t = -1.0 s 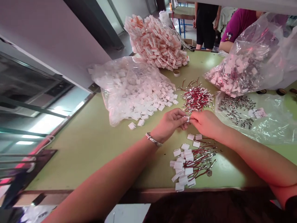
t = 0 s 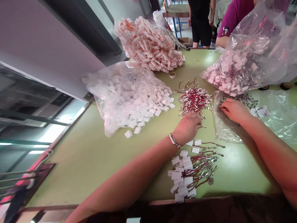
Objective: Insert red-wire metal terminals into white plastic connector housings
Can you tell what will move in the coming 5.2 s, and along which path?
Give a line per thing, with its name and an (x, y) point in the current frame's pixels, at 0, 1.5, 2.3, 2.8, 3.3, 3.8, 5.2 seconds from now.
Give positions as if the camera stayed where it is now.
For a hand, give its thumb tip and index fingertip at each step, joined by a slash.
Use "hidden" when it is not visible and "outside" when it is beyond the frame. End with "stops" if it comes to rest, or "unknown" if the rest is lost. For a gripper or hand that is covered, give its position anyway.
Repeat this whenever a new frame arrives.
red wire with metal terminals: (204, 127) hidden (192, 137) stops
red wire with metal terminals: hidden (202, 128) (182, 98) (202, 118) (202, 119) (204, 118) (203, 117)
left hand: (201, 124)/(200, 128) (201, 128)/(200, 132) (183, 101)/(184, 102) (201, 119)/(200, 123) (200, 121)/(199, 125) (198, 119)/(200, 119) (179, 105)/(179, 98)
right hand: (224, 108)/(223, 109) (207, 127)/(205, 131) (222, 108)/(223, 109) (206, 119)/(204, 121) (205, 120)/(205, 123) (208, 120)/(209, 123) (207, 118)/(206, 120)

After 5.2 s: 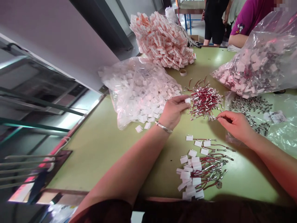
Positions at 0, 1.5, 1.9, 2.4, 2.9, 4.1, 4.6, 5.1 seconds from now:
white plastic connector housing: (188, 100) (209, 126) (199, 149) stops
red wire with metal terminals: (214, 118) (215, 128) hidden hidden hidden hidden hidden hidden
left hand: (190, 105)/(191, 98) (211, 127)/(213, 123) (178, 107)/(180, 108) (181, 106)/(180, 106) (199, 118)/(197, 119) (196, 113)/(198, 113) (202, 109)/(201, 111) (199, 113)/(201, 113)
right hand: (218, 120)/(217, 121) (212, 126)/(216, 134) (212, 131)/(211, 135) (243, 109)/(240, 110) (237, 114)/(235, 115) (224, 125)/(222, 127) (215, 126)/(212, 127) (216, 117)/(215, 118)

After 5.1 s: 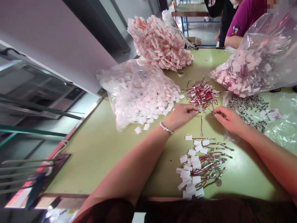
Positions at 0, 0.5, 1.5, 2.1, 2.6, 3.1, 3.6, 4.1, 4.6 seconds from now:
white plastic connector housing: (174, 109) (174, 109) (174, 109) (179, 110) (182, 110) (204, 116) (206, 122) (206, 135) (206, 142)
red wire with metal terminals: hidden (203, 110) (212, 124) (214, 116) (212, 116) (211, 118) (211, 123) (212, 135) hidden
red wire with metal terminals: (201, 126) (201, 126) (201, 126) (201, 126) (201, 126) (201, 126) (201, 126) (201, 126) (199, 117)
left hand: (197, 112)/(199, 113) (199, 111)/(203, 111) (210, 124)/(210, 123) (178, 109)/(179, 112) (184, 112)/(184, 110) (205, 118)/(208, 114) (209, 125)/(207, 121) (201, 123)/(203, 123) (192, 122)/(196, 127)
right hand: (214, 116)/(213, 117) (214, 117)/(214, 118) (212, 124)/(216, 130) (220, 115)/(220, 117) (216, 117)/(215, 118) (213, 119)/(212, 121) (213, 123)/(213, 127) (211, 135)/(212, 139) (240, 107)/(240, 110)

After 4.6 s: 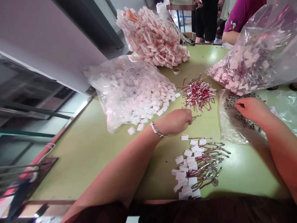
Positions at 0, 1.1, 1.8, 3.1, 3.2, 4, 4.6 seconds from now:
red wire with metal terminals: (196, 116) (200, 110) (207, 117) (209, 111) (210, 113) (209, 118) (210, 125)
white plastic connector housing: hidden hidden hidden hidden (165, 108) (202, 118) (205, 127)
left hand: (188, 122)/(192, 127) (200, 112)/(201, 115) (205, 120)/(206, 125) (162, 109)/(159, 112) (163, 113)/(160, 113) (202, 116)/(202, 115) (207, 127)/(205, 126)
right hand: (238, 105)/(237, 109) (228, 109)/(226, 109) (210, 120)/(207, 122) (216, 116)/(213, 117) (216, 118)/(213, 118) (213, 120)/(212, 123) (210, 126)/(211, 131)

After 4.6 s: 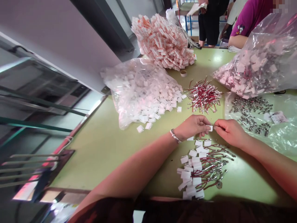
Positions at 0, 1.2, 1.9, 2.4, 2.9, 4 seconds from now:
red wire with metal terminals: (215, 126) (210, 132) stops
red wire with metal terminals: hidden (204, 122) (210, 117) (214, 127) (209, 118) (211, 120)
white plastic connector housing: (210, 128) (197, 133) stops
white plastic connector housing: (179, 109) (179, 109) (179, 109) (179, 109) (179, 109) (203, 117)
left hand: (212, 129)/(210, 127) (203, 118)/(202, 123) (208, 118)/(208, 124) (207, 128)/(208, 130) (200, 118)/(203, 121) (205, 112)/(203, 115)
right hand: (215, 127)/(216, 132) (233, 111)/(232, 113) (216, 119)/(212, 120) (215, 127)/(216, 132) (219, 120)/(215, 118) (214, 122)/(214, 126)

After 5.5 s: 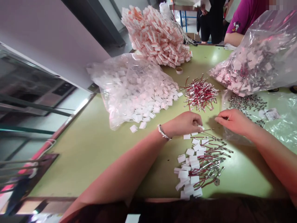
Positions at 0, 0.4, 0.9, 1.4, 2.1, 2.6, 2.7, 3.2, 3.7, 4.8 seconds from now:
white plastic connector housing: (201, 128) (195, 134) (195, 134) (195, 134) (195, 134) (195, 134) (195, 134) (195, 134) hidden hidden
red wire with metal terminals: hidden hidden hidden hidden hidden (202, 104) (198, 100) (210, 115) (211, 117) (210, 121)
left hand: (202, 130)/(201, 130) (203, 123)/(201, 126) (203, 123)/(202, 127) (200, 109)/(198, 107) (199, 112)/(202, 110) (198, 104)/(202, 105) (195, 103)/(198, 102) (209, 117)/(209, 121) (209, 119)/(207, 126) (209, 121)/(209, 124)
right hand: (214, 119)/(220, 126) (215, 98)/(216, 102) (213, 88)/(212, 91) (216, 93)/(215, 94) (246, 105)/(245, 108) (239, 108)/(237, 109) (233, 109)/(232, 110) (220, 115)/(219, 116) (215, 119)/(213, 120) (213, 122)/(214, 124)

